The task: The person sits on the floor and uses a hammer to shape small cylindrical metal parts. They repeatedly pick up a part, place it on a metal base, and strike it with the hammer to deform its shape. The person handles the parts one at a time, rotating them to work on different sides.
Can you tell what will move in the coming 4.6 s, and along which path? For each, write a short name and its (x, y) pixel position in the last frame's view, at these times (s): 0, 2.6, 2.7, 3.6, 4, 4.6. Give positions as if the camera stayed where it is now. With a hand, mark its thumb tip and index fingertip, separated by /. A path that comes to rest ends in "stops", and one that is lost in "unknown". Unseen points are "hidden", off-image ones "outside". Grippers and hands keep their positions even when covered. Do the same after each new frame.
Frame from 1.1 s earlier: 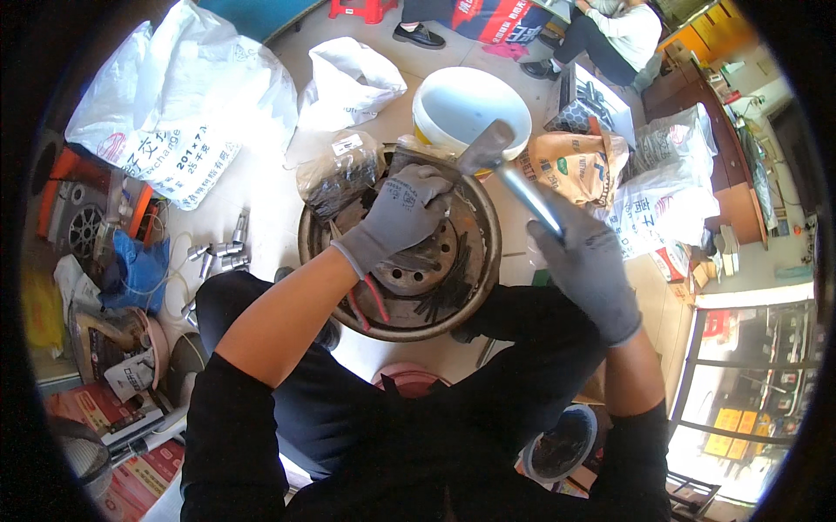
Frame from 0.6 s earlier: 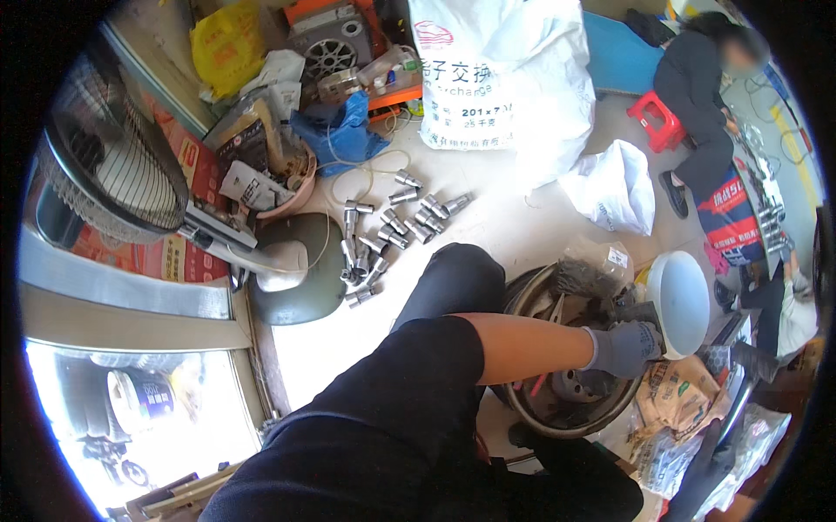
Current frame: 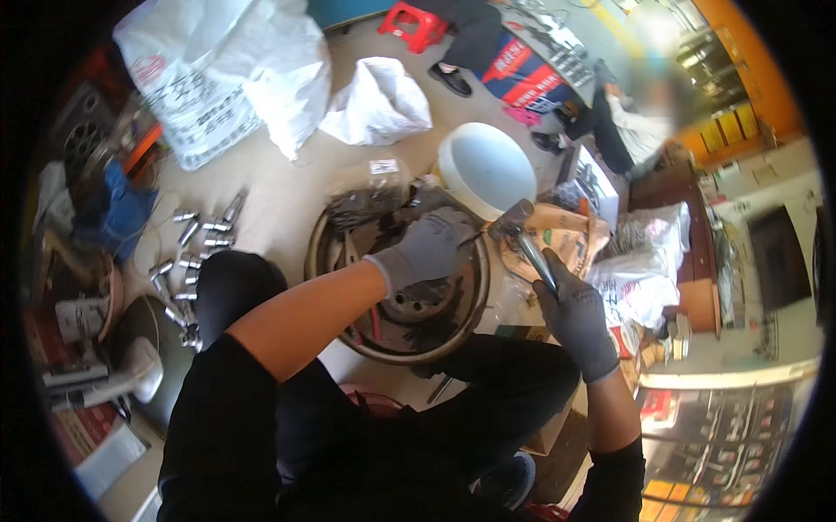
steel-handled hammer: (533, 254) (720, 230) (723, 242) (659, 243) (634, 243) (529, 257)
left hand: (466, 248)/(468, 235) (462, 263)/(453, 235) stops
right hand: (551, 287)/(560, 254) (629, 261)/(635, 246) (643, 254)/(650, 241) (598, 266)/(610, 244) (571, 271)/(586, 244) (517, 293)/(528, 255)

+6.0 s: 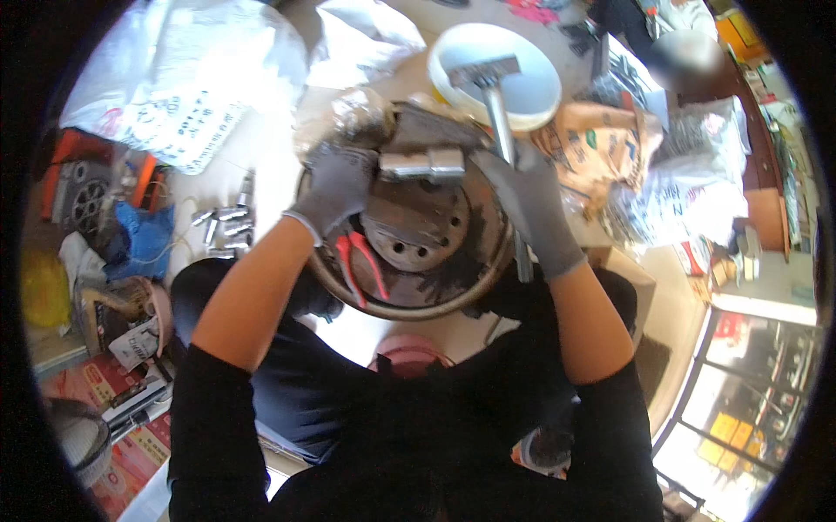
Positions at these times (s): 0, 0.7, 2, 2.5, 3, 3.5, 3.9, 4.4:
steel-handled hammer: (502, 130) (519, 131) (487, 119) (415, 119) (470, 117) (470, 124) (468, 126) (523, 149)
stepped cylindrical steel part: (425, 163) (425, 163) (434, 178) (432, 179) (431, 179) (431, 181) (432, 181) (439, 180)
left hand: (364, 174)/(367, 166) (367, 156)/(379, 136) (418, 154)/(425, 147) (406, 163)/(410, 147) (417, 162)/(419, 156) (416, 167)/(420, 157) (415, 171)/(418, 162) (428, 172)/(431, 159)
right hand: (481, 156)/(490, 156) (497, 152)/(499, 154) (459, 151)/(470, 139) (421, 155)/(436, 125) (442, 137)/(442, 129) (448, 140)/(448, 131) (450, 145)/(453, 140) (523, 183)/(526, 131)

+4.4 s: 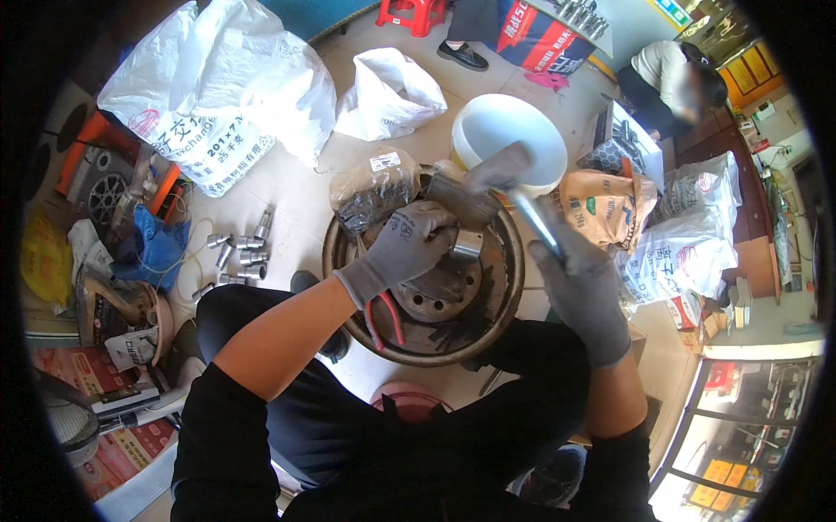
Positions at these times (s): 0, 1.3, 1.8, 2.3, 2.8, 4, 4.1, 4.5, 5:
steel-handled hammer: (536, 222) (488, 212) (488, 214) (486, 216) (496, 220) (516, 247) (524, 234) (511, 196) (558, 211)
stepped cylindrical steel part: (460, 243) (446, 236) (446, 235) (443, 236) (456, 242) (460, 242) (460, 238) (459, 221) (438, 215)
left hand: (451, 235)/(453, 223) (235, 413)/(225, 403) (300, 467)/(303, 463) (212, 336)/(202, 313) (440, 253)/(447, 226) (442, 251)/(444, 221) (439, 250)/(440, 221) (445, 253)/(450, 209) (458, 223)/(442, 181)
right hand: (534, 251)/(539, 207) (471, 222)/(468, 217) (470, 222)/(468, 223) (470, 226)/(469, 224) (488, 241)/(493, 230) (520, 272)/(528, 238) (510, 260)/(519, 242) (480, 226)/(483, 213) (525, 233)/(516, 230)

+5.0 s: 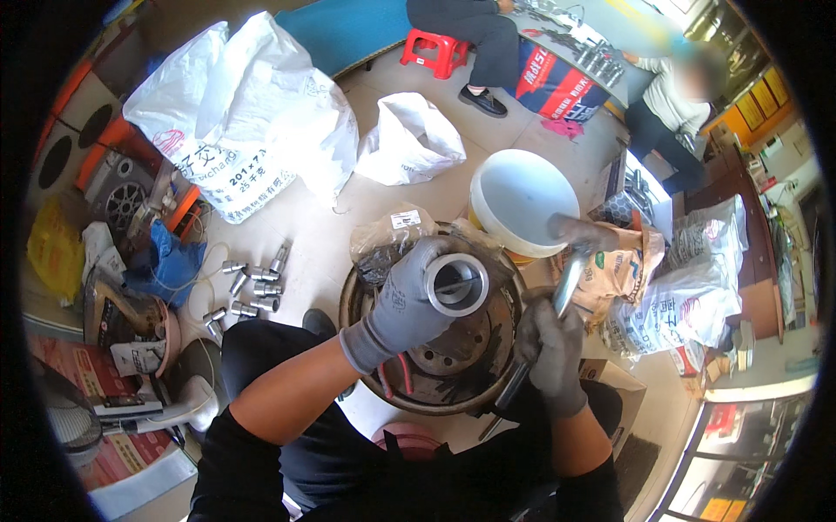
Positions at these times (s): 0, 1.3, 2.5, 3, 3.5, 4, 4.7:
steel-handled hammer: (566, 287) (555, 306) (471, 332) (454, 345) stops
stepped cylindrical steel part: (455, 283) (452, 284) (405, 271) (411, 264) (418, 252) (449, 256) (456, 258)
thin metal rod: hidden hidden hidden hidden hidden (540, 284) (491, 307)
left hand: (473, 292)/(460, 252) (475, 297)/(463, 248) (450, 278)/(444, 250) (450, 280)/(446, 247) (451, 284)/(443, 248) (475, 293)/(464, 255) (476, 297)/(467, 252)
right hand: (533, 304)/(526, 300) (532, 322)/(527, 323) (454, 333)/(456, 313) (501, 320)/(504, 303) (512, 308)/(514, 297) (555, 284)/(543, 274) (501, 294)/(492, 289)

